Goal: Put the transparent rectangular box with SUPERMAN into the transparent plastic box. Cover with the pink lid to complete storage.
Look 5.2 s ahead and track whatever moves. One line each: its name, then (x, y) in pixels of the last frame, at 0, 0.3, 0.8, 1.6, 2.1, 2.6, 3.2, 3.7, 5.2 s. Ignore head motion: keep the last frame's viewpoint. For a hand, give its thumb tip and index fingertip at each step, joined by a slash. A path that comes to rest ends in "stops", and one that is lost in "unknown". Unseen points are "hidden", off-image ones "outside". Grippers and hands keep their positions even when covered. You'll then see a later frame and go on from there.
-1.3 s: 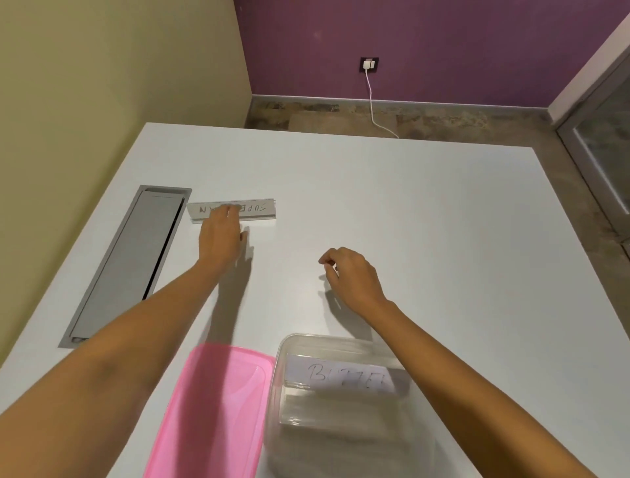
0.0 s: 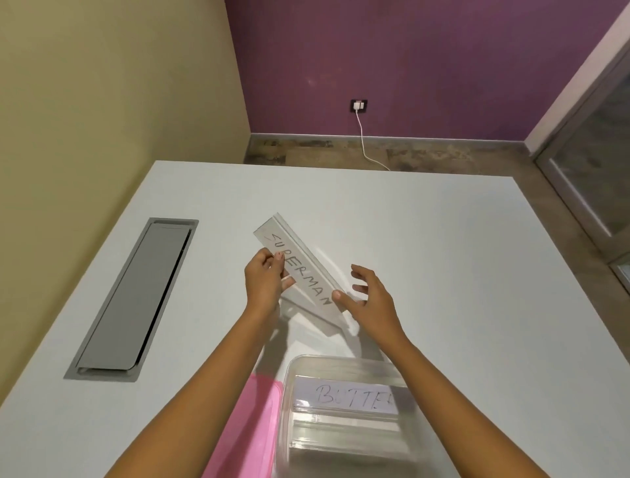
transparent rectangular box labeled SUPERMAN: (304, 273) (317, 304) (351, 405) (356, 462) (353, 460) (354, 469) (344, 473) (344, 473) hidden
pink plastic lid: (236, 439) (236, 439) (236, 439) (236, 439) (236, 439) (236, 439) (236, 439) (216, 433) (362, 420)
left hand: (279, 255)/(287, 257) (290, 296)/(297, 292) (318, 379)/(286, 328) (319, 444)/(329, 421) (323, 446)/(330, 421) (326, 445)/(331, 416) outside outside (306, 358)/(310, 372)
right hand: (335, 292)/(353, 266) (352, 328)/(354, 301) (391, 403)/(371, 381) (399, 457)/(362, 429) (403, 460)/(374, 424) (391, 452)/(374, 427) (375, 464)/(361, 454) (382, 464)/(367, 451) (445, 415)/(448, 401)

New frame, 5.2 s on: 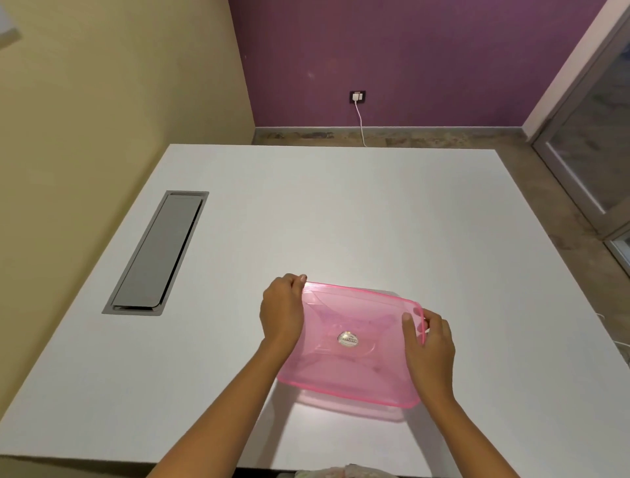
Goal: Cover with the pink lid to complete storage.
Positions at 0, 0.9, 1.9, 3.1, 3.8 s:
pink plastic lid: (349, 342) (341, 331) (342, 329) stops
left hand: (298, 275)/(302, 289) (291, 277)/(294, 281) (284, 289)/(292, 285) (260, 317)/(269, 333) (260, 320)/(274, 334)
right hand: (410, 316)/(414, 309) (391, 299)/(401, 295) (401, 295)/(393, 297) (403, 300)/(405, 315) (418, 322)/(409, 339)

